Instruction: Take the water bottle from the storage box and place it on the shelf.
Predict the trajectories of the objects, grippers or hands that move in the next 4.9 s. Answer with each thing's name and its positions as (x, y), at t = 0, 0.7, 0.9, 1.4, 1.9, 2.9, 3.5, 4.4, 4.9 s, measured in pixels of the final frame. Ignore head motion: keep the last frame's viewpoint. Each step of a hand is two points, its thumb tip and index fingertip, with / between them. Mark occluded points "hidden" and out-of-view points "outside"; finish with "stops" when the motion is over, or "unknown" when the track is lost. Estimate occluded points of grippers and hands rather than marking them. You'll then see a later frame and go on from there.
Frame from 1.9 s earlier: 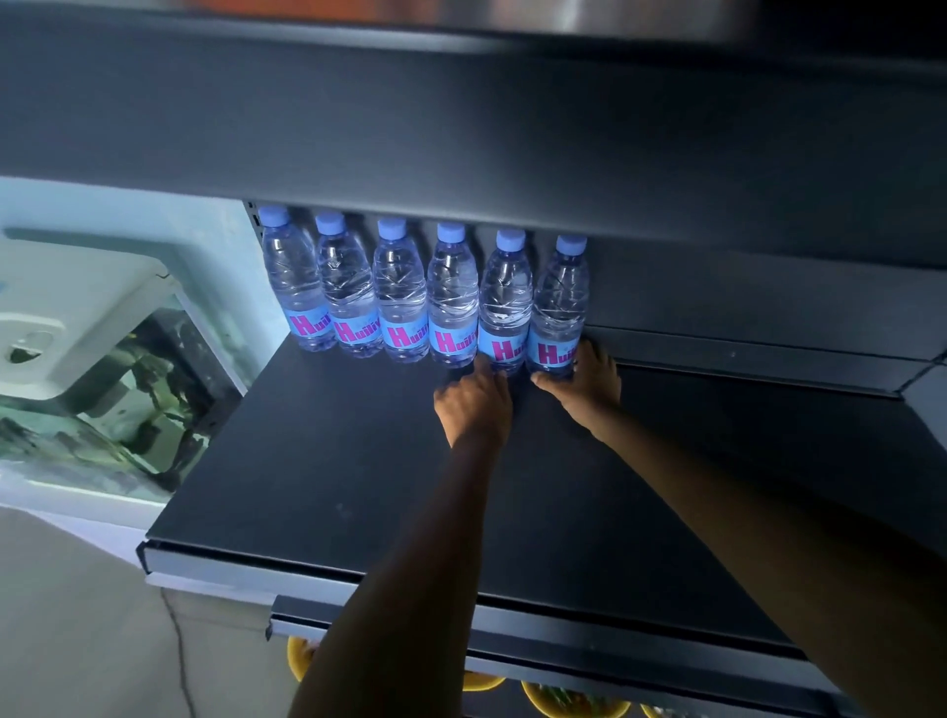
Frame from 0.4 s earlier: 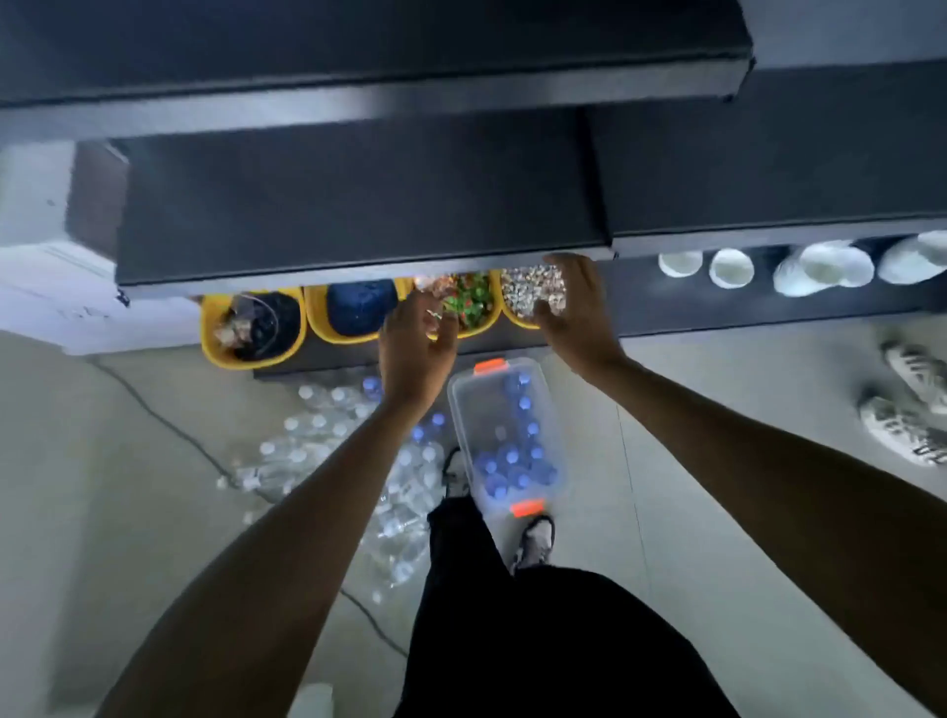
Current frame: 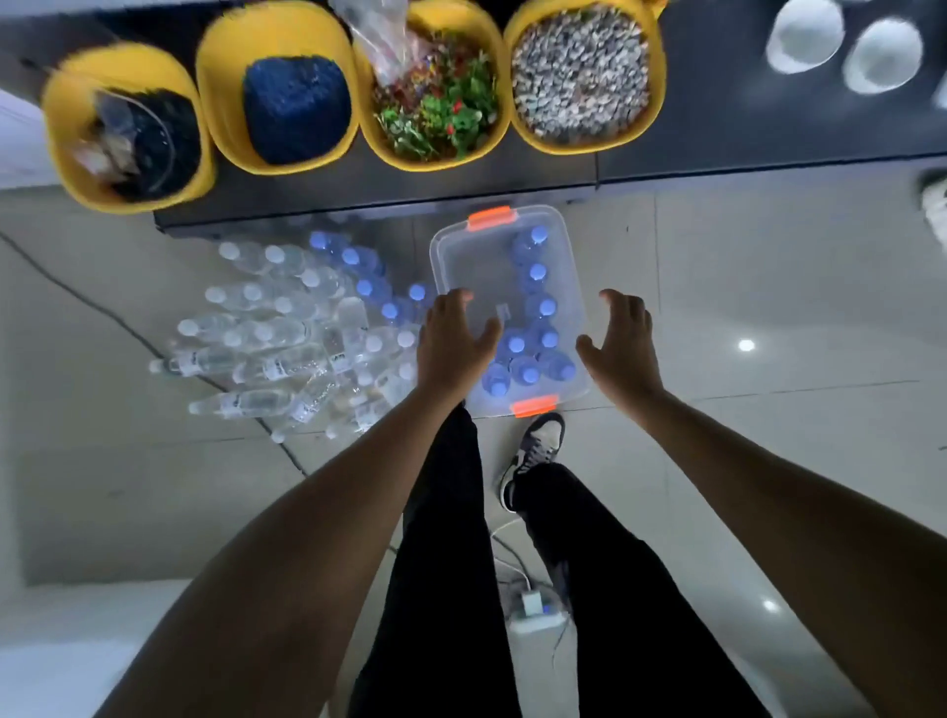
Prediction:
blue-capped water bottle: (530, 243) (535, 238) (536, 238) (520, 235) outside hidden hidden hidden hidden
blue-capped water bottle: (533, 275) (535, 275) (535, 274) (541, 263) outside hidden hidden hidden hidden
left hand: (496, 320)/(471, 301) (545, 243)/(526, 233) (544, 242)/(527, 235) (529, 237)/(516, 235) outside unknown
right hand: (586, 343)/(604, 304) (523, 278)/(539, 260) (522, 276)/(534, 264) (523, 282)/(530, 262) (686, 138)/(718, 66) unknown

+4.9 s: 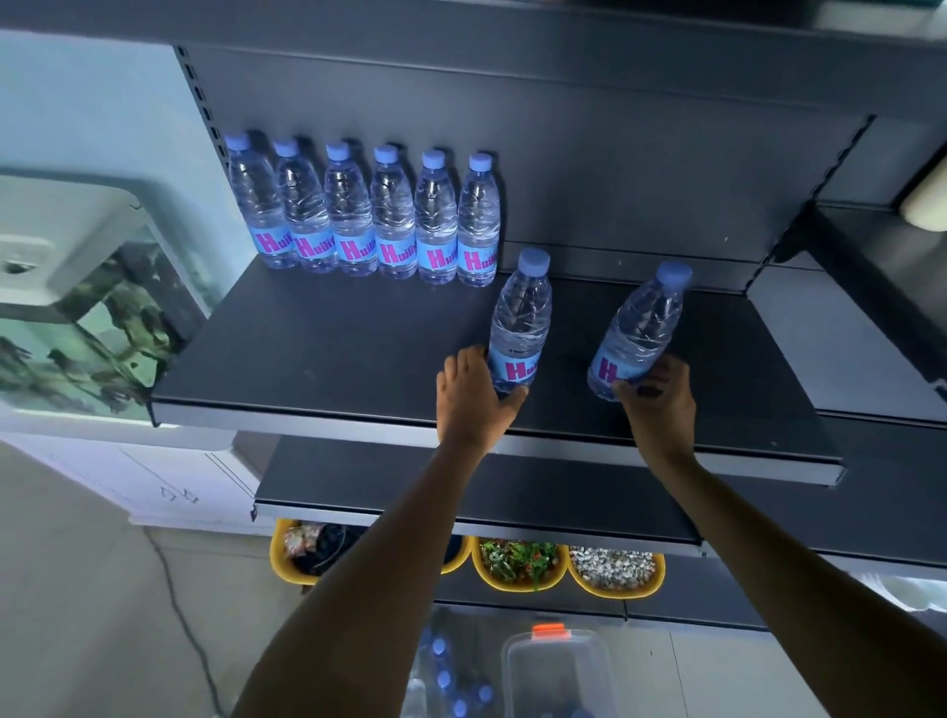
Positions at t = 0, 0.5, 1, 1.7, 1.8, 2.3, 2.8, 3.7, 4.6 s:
blue-capped water bottle: (519, 326) (529, 302) (521, 267) (522, 250) (521, 250) (521, 260) (520, 244) (500, 237) (500, 237)
blue-capped water bottle: (636, 335) (594, 316) (574, 277) (572, 258) (571, 258) (568, 264) (567, 248) (544, 241) (544, 241)
left hand: (521, 386)/(485, 357) (530, 351)/(500, 329) (526, 308)/(497, 298) (520, 285)/(496, 290) (519, 284)/(496, 292) (517, 281)/(495, 294) (519, 281)/(496, 292) (647, 631)/(631, 639) outside
right hand: (616, 386)/(646, 361) (561, 364)/(598, 337) (549, 320)/(581, 302) (545, 293)/(578, 282) (544, 292)/(576, 283) (539, 285)/(577, 276) (547, 296)/(581, 273) (727, 675)/(733, 647) outside

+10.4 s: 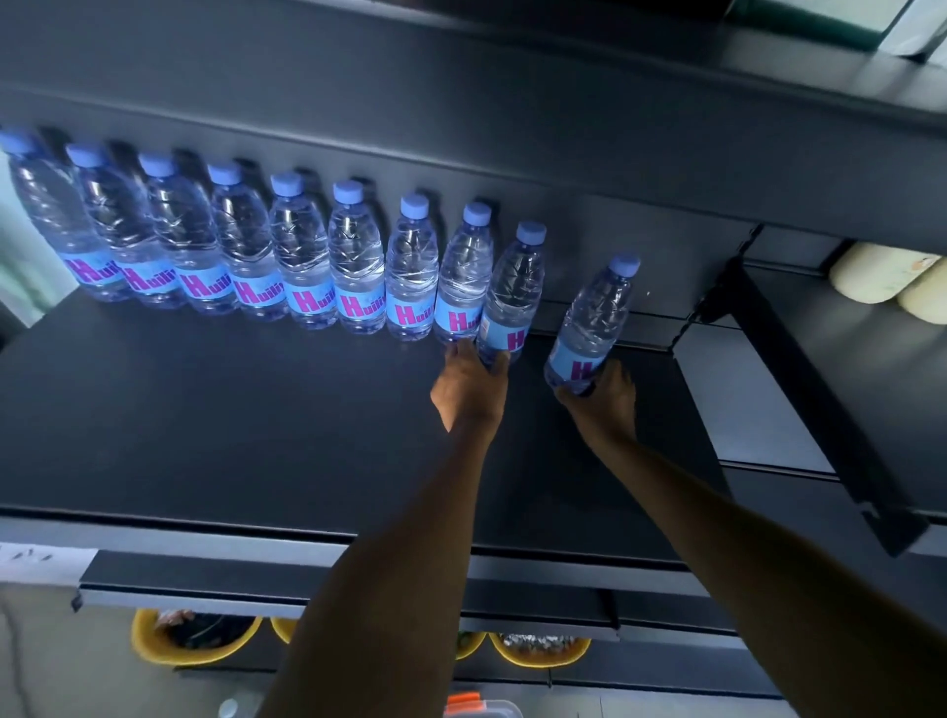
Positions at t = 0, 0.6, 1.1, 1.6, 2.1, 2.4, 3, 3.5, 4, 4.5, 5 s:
blue-capped water bottle: (590, 329) (567, 293) stops
left hand: (500, 349)/(473, 355) (497, 346)/(473, 351) (497, 343)/(473, 349) (498, 343)/(472, 347) (501, 377)/(490, 388) (520, 556)/(521, 557) outside outside outside outside outside
right hand: (555, 394)/(590, 374) (532, 355)/(568, 337) (531, 351)/(572, 336) (542, 358)/(565, 338) (576, 501)/(600, 445) (589, 625)/(597, 569) outside outside outside outside outside

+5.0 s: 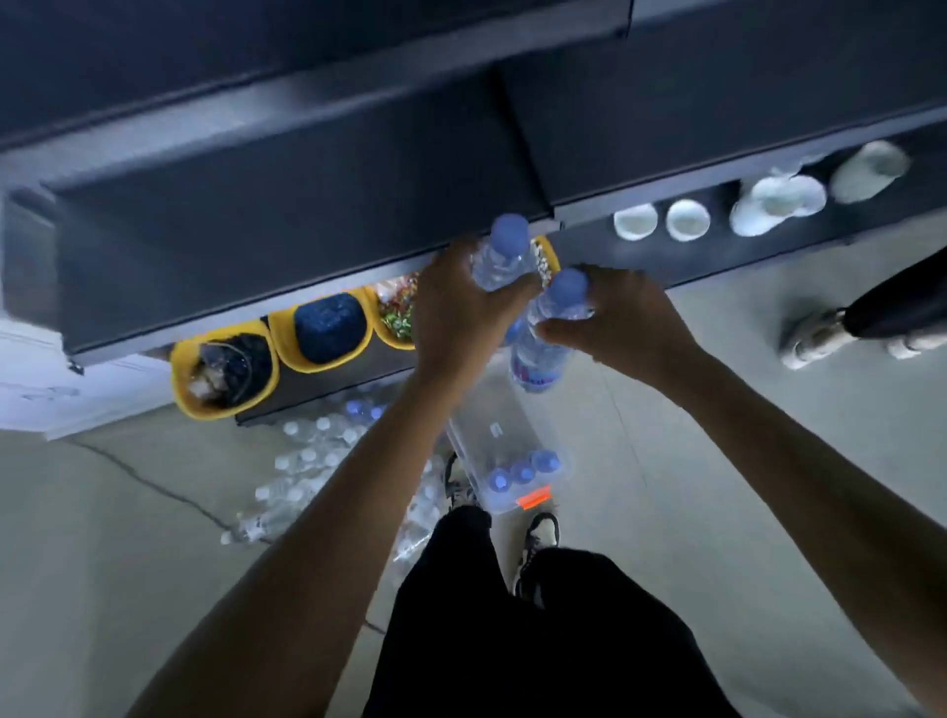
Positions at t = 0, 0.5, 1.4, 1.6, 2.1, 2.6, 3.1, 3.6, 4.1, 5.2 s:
blue-capped water bottle: (503, 266) outside outside outside outside outside outside outside outside outside
blue-capped water bottle: (547, 332) outside outside outside outside outside outside outside outside outside
left hand: (532, 272)/(496, 268) outside outside outside outside outside outside outside outside outside
right hand: (541, 322)/(562, 301) outside outside outside outside outside outside outside outside outside

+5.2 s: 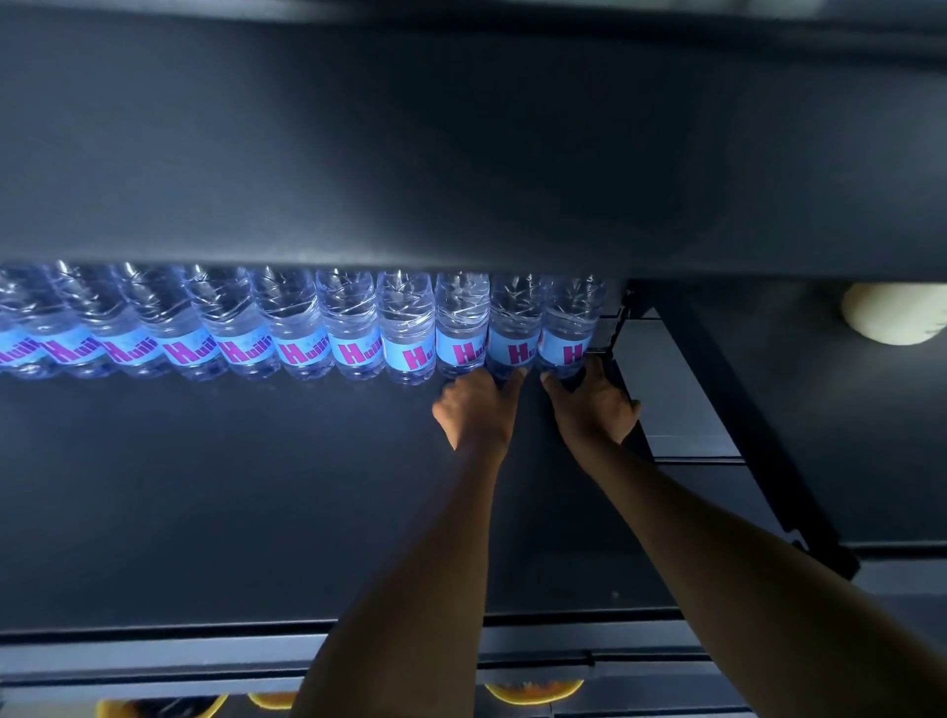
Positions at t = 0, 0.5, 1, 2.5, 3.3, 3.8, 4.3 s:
left hand: (519, 367)/(481, 383) (518, 409)/(494, 418) (516, 572)/(498, 561) outside outside outside outside
right hand: (550, 370)/(585, 361) (558, 368)/(587, 366) (534, 474)/(575, 429) outside outside outside outside

